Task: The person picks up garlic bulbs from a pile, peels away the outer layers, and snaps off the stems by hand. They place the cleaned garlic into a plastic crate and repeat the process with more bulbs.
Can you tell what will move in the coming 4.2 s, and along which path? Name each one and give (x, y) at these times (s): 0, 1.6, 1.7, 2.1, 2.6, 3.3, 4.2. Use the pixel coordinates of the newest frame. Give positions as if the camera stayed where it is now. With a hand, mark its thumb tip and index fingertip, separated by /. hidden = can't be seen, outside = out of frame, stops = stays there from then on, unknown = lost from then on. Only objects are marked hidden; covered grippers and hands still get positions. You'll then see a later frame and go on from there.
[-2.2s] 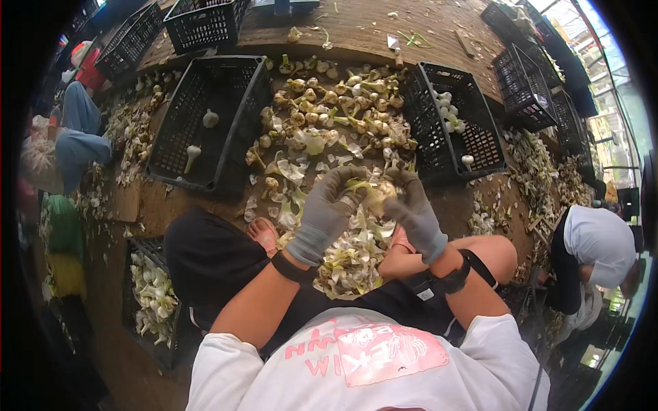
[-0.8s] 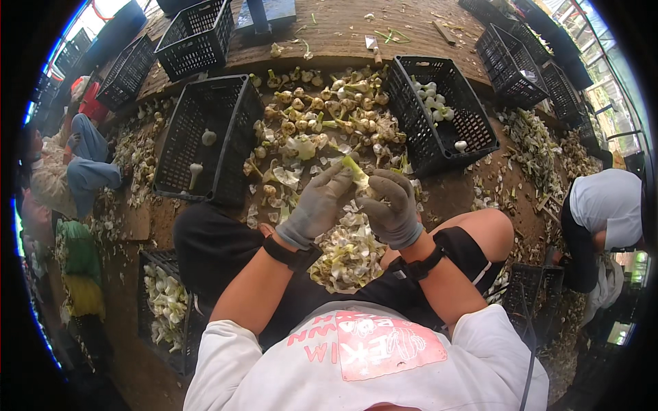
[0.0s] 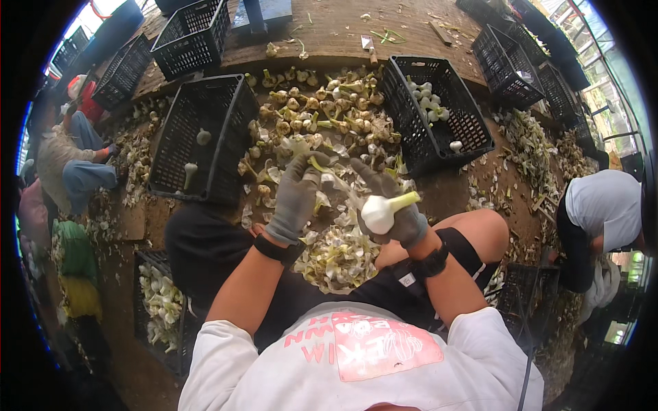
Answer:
garlic bulb with green stem: (377, 214) (347, 176) (355, 182) (370, 196) (456, 107) hidden (434, 124)
garlic bulb with green stem: hidden hidden hidden hidden hidden (354, 148) (355, 183)
left hand: (312, 172)/(319, 157) (316, 176)/(329, 167) (322, 180)/(337, 169) (345, 195)/(350, 181) (368, 230)/(365, 201) (332, 228)/(336, 198) (316, 166)/(321, 158)
right hand: (383, 176)/(347, 169) (354, 192)/(355, 171) (370, 180)/(366, 170) (355, 201)/(362, 176) (413, 127)/(418, 119) (339, 158)/(348, 142) (343, 198)/(351, 170)

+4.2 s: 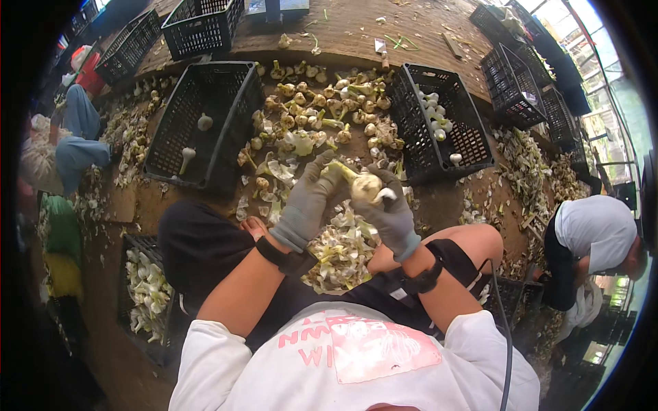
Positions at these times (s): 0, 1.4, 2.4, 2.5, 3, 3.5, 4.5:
garlic bulb with green stem: (366, 187) (370, 206) (363, 183) (362, 189) (357, 190) (368, 200) (370, 211)
left hand: (329, 165)/(333, 158) (318, 178)/(325, 157) (329, 169)/(334, 155) (329, 169)/(340, 159) (332, 176)/(335, 161) (347, 205)/(358, 198) (346, 196)/(351, 186)
right hand: (354, 201)/(362, 173) (382, 179)/(352, 161) (347, 198)/(365, 169) (345, 199)/(369, 174) (350, 199)/(363, 181) (376, 177)/(359, 166) (391, 187)/(362, 159)

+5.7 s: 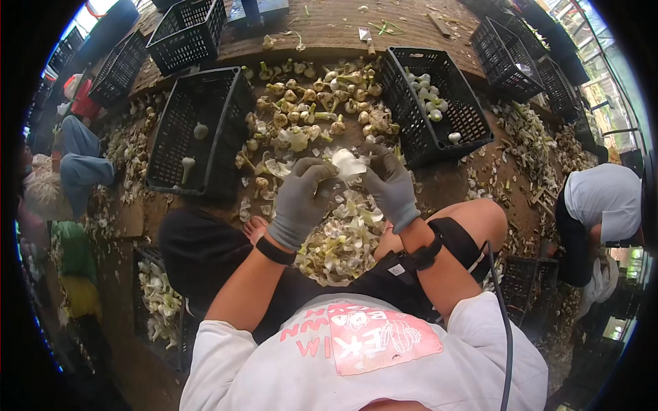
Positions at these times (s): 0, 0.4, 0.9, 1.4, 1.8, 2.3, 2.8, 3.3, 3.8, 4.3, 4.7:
garlic bulb with green stem: (349, 166) (334, 160) (350, 165) (352, 177) (348, 171) (348, 169) (345, 169) (332, 163) (339, 200) (389, 173) (454, 85)
left hand: (322, 179)/(325, 169) (310, 165)/(314, 157) (318, 165)/(321, 158) (327, 180)/(327, 167) (320, 172)/(318, 161) (318, 171)/(317, 160) (316, 170)/(330, 159) (307, 170)/(328, 165) (318, 186)/(339, 175) (338, 190)/(343, 180) (340, 260)/(348, 247)
right hand: (358, 167)/(361, 144) (406, 159)/(402, 137) (352, 171)/(357, 175) (360, 166)/(361, 178) (370, 161)/(364, 176) (368, 166)/(366, 173) (385, 175)/(382, 171) (348, 196)/(350, 159) (377, 169)/(368, 166) (376, 171)/(379, 147) (425, 99)/(422, 105)

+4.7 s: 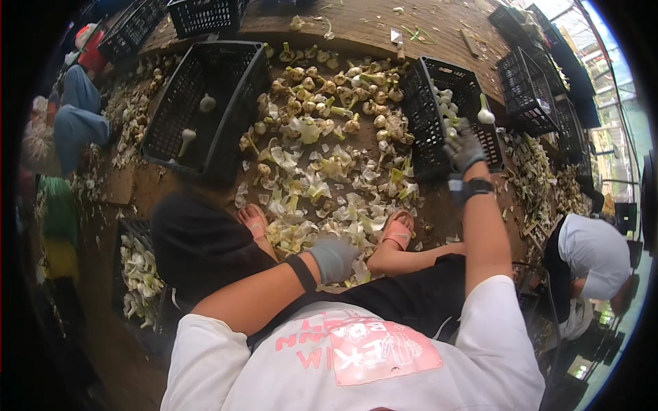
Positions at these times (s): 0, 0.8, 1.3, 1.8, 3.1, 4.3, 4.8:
garlic bulb with green stem: (352, 125) (352, 125) (346, 134) (377, 150) (390, 195) (387, 176) (378, 170)
left hand: (340, 268)/(349, 255) (347, 283)/(347, 273) (355, 267)/(360, 247) (329, 162)/(334, 156) (355, 175)/(365, 154) (361, 186)/(369, 167) (341, 171)/(346, 156)
right hand: (455, 121)/(448, 126) (309, 249)/(297, 238) (339, 136)/(346, 130) (376, 160)/(370, 135) (375, 209)/(395, 177) (401, 178)/(395, 161) (409, 178)/(404, 184)

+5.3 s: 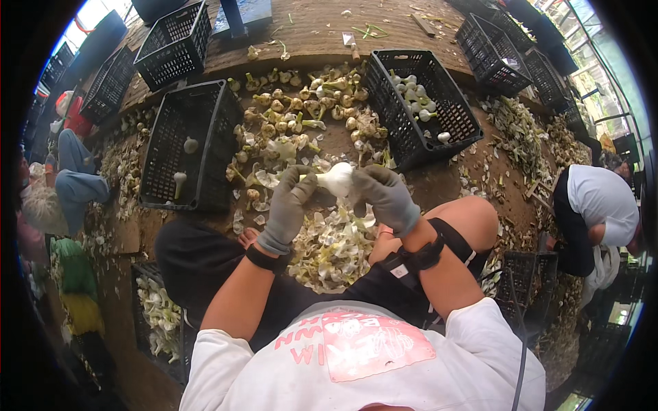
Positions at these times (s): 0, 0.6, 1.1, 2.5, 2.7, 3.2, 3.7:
garlic bulb with green stem: (340, 180) (370, 193) (363, 215) hidden hidden (356, 208) (350, 249)
garlic bulb with short stem: (253, 194) (253, 194) (264, 185) (352, 167) (345, 176) (352, 176) (325, 231)
left hand: (303, 173)/(314, 172) (343, 206)/(346, 189) (261, 184)/(246, 178) (315, 142)/(331, 138) (318, 155)/(329, 142) (312, 177)/(322, 165) (302, 179)/(309, 162)
right hand: (352, 173)/(350, 188) (354, 189)/(354, 171) (346, 191)/(342, 206) (329, 181)/(345, 147) (327, 191)/(340, 155) (355, 166)/(330, 170) (325, 213)/(312, 232)

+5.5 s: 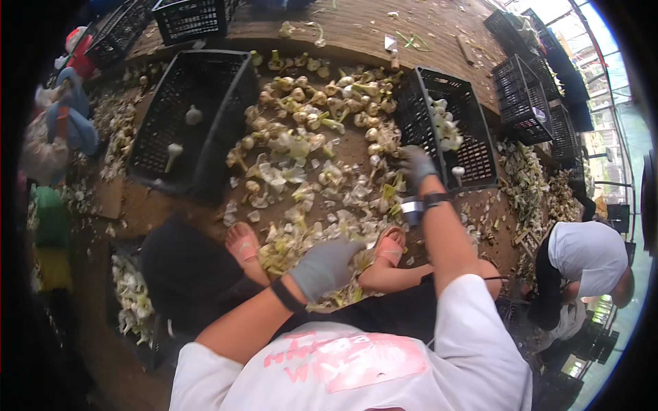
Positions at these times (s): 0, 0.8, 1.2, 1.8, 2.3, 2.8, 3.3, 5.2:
large garlic bulb with long stem: hidden (356, 125) (355, 172) (381, 246) (399, 226) (382, 274) (382, 220) (377, 209)
left hand: (342, 265)/(353, 244) (340, 252)/(345, 221) (329, 191)/(322, 170) (346, 203)/(364, 199) (344, 212)/(352, 193) (336, 197)/(342, 190) (366, 246)/(382, 223) (347, 230)/(346, 218)
right hand: (395, 145)/(392, 146) (344, 134)/(356, 120) (344, 190)/(351, 147) (370, 254)/(363, 262) (404, 233)/(402, 200) (412, 248)/(356, 217) (398, 208)/(388, 192) (387, 225)/(386, 225)

